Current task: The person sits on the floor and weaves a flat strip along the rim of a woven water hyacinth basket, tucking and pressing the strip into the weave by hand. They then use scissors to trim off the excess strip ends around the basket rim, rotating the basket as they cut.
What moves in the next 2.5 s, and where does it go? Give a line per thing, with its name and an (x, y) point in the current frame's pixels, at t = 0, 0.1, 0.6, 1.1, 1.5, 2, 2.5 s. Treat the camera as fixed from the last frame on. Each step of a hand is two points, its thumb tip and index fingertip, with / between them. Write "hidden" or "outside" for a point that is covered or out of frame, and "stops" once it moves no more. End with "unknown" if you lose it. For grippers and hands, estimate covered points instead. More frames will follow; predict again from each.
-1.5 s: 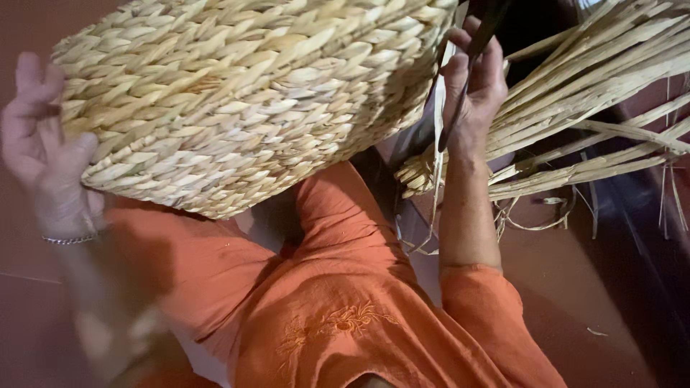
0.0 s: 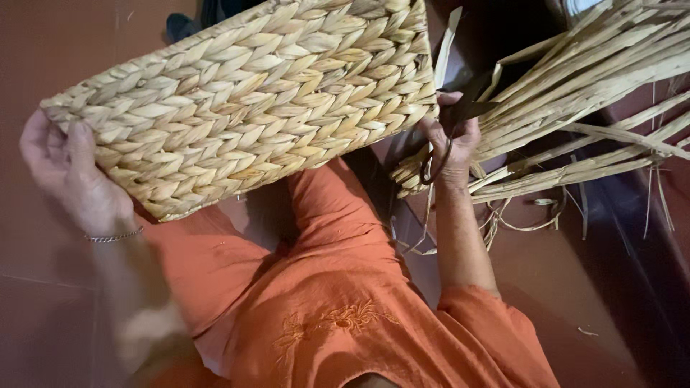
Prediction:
woven water hyacinth basket: (253, 106) (252, 105) (255, 88) stops
dark metal scissors: (453, 121) (451, 122) (443, 129) (440, 135) (439, 132) stops
left hand: (82, 129)/(47, 112) (79, 122)/(39, 105) outside outside outside outside/(335, 2) (332, 5)/outside
right hand: (426, 119)/(446, 99) (424, 123)/(443, 101) (413, 131)/(434, 107) (406, 136)/(426, 110) (403, 135)/(422, 106) stops

